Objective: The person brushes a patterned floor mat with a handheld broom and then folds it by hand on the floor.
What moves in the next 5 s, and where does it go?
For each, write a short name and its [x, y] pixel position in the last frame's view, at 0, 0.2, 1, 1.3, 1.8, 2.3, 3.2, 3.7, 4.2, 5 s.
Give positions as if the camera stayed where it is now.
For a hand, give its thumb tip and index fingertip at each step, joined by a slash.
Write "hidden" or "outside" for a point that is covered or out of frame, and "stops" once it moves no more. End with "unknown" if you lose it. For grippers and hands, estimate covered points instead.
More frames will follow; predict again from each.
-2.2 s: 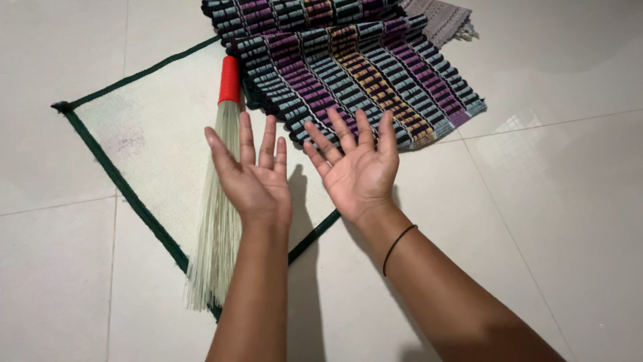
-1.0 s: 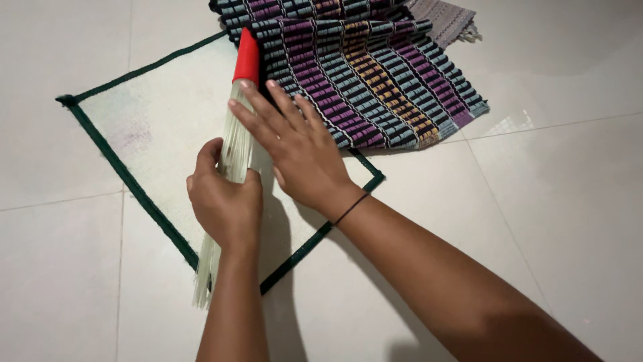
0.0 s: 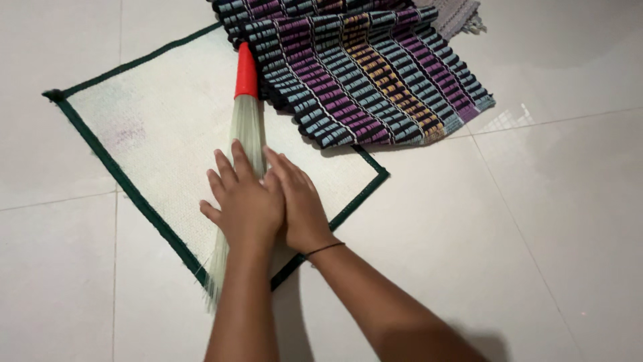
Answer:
hand broom with red handle: [241, 161] [243, 165] [344, 128] [449, 127] [519, 157] [559, 165] [579, 215] stops
left hand: [270, 173]/[231, 144] [263, 174]/[233, 147] [332, 155]/[324, 119] [421, 147]/[420, 120] [475, 174]/[484, 147] [515, 178]/[523, 159] [518, 176]/[525, 149] [489, 151]/[496, 121] [413, 115]/[415, 83] [397, 103]/[371, 79]
right hand: [265, 193]/[268, 151] [261, 210]/[254, 176] [332, 162]/[329, 123] [395, 174]/[419, 126] [460, 186]/[489, 151] [500, 187]/[528, 162] [514, 184]/[536, 158] [491, 158]/[506, 128] [413, 123]/[425, 91] [377, 119]/[390, 81]

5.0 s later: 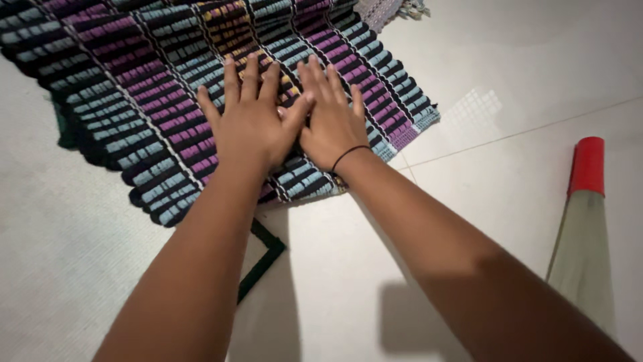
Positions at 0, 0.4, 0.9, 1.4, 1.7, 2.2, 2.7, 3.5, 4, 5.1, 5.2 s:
blue, purple and yellow striped woven mat: [223, 30] [223, 30] [223, 30] [223, 30] [173, 19] [169, 19] [202, 24] [236, 3] outside [208, 16] [208, 19]
left hand: [311, 96]/[272, 63] [322, 192]/[293, 92] [305, 171]/[284, 104] [296, 148]/[287, 96] [299, 136]/[288, 104] [325, 134]/[304, 118] [335, 135]/[322, 89] [357, 109]/[343, 52] [350, 106]/[326, 60] [349, 115]/[325, 72] [349, 116]/[326, 72]
right hand: [295, 118]/[302, 61] [297, 118]/[293, 72] [301, 123]/[289, 84] [310, 147]/[293, 92] [308, 129]/[296, 95] [337, 141]/[329, 131] [351, 144]/[344, 141] [374, 128]/[365, 80] [374, 129]/[356, 90] stops

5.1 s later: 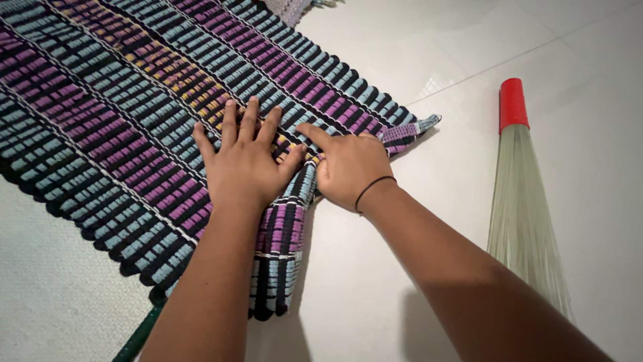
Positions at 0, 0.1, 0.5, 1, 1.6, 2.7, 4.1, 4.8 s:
blue, purple and yellow striped woven mat: [161, 62] [163, 65] [177, 72] [190, 68] [212, 59] [233, 39] [212, 50] [232, 54]
left hand: [300, 146]/[275, 108] [301, 147]/[275, 108] [305, 148]/[280, 109] [308, 145]/[284, 107] [317, 142]/[298, 103] [327, 138]/[311, 96] [352, 154]/[344, 106] [360, 155]/[349, 96]
right hand: [325, 161]/[301, 128] [325, 161]/[301, 127] [328, 161]/[306, 128] [330, 159]/[311, 124] [338, 156]/[322, 122] [347, 157]/[334, 116] [393, 184]/[359, 141] [413, 191]/[387, 142]

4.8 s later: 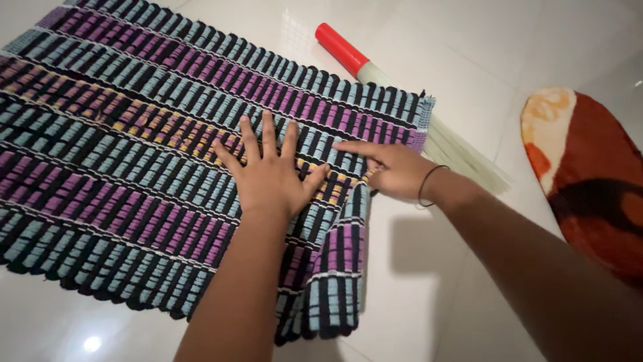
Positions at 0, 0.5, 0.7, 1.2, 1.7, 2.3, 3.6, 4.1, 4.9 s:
hand broom with red handle: [412, 111] [412, 111] [412, 111] [412, 111] [412, 111] [412, 111] [367, 103] [360, 97] [236, 39]
blue, purple and yellow striped woven mat: [171, 129] [207, 134] [212, 139] [210, 151] [189, 126] [134, 159] stops
left hand: [324, 168]/[290, 121] [321, 171]/[298, 127] [323, 166]/[305, 125] [270, 148]/[253, 104] [258, 144]/[250, 101] [257, 139]/[241, 99] [297, 157]/[279, 113] [254, 161]/[246, 115] [234, 131]/[213, 97]
right hand: [376, 178]/[338, 147] [338, 163]/[336, 138] [330, 162]/[335, 131] [324, 165]/[338, 129] [338, 160]/[354, 130] [337, 155]/[352, 125] [365, 105]/[379, 94] [351, 107]/[377, 97] [289, 75]/[284, 41]

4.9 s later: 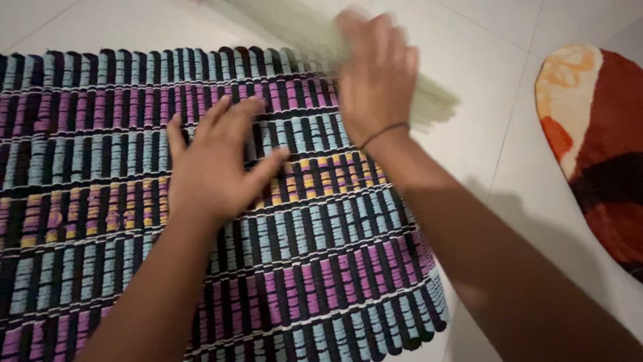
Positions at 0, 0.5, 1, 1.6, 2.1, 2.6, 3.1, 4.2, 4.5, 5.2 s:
hand broom with red handle: [296, 30] [276, 150] [295, 143] [304, 125] [286, 141] [274, 113] [236, 93] [81, 186] [136, 148] [92, 172]
left hand: [288, 144]/[260, 99] [206, 90]/[233, 108] [279, 160]/[276, 150] [311, 152]/[295, 119] [299, 154]/[266, 120] [279, 106]/[253, 96] [230, 209]/[214, 155] [153, 249]/[116, 193] [147, 250]/[111, 194] [165, 244]/[134, 188]
right hand: [350, 69]/[349, 27] [340, 113]/[313, 106] [344, 93]/[320, 58] [307, 98]/[333, 60] [275, 103]/[272, 69] [283, 112]/[282, 76] [258, 173]/[266, 96] [230, 221]/[169, 179] [254, 189]/[215, 150] [217, 211]/[191, 169]

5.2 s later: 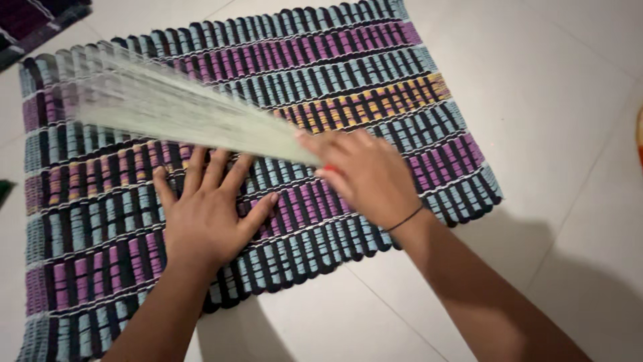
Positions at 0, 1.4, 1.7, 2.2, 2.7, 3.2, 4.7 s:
hand broom with red handle: [241, 131] [333, 86] [228, 168] [249, 76] [235, 83] [186, 157] [293, 122]
left hand: [271, 197]/[244, 149] [208, 238]/[177, 189] [214, 234]/[178, 188] [206, 240]/[171, 192] [211, 236]/[173, 188] [211, 233]/[172, 186] [214, 231]/[180, 184]
right hand: [315, 172]/[298, 135] [369, 136]/[375, 99] [310, 167]/[286, 146] [313, 120]/[307, 84] [303, 108]/[292, 77] [270, 154]/[249, 132] [368, 149]/[360, 121]

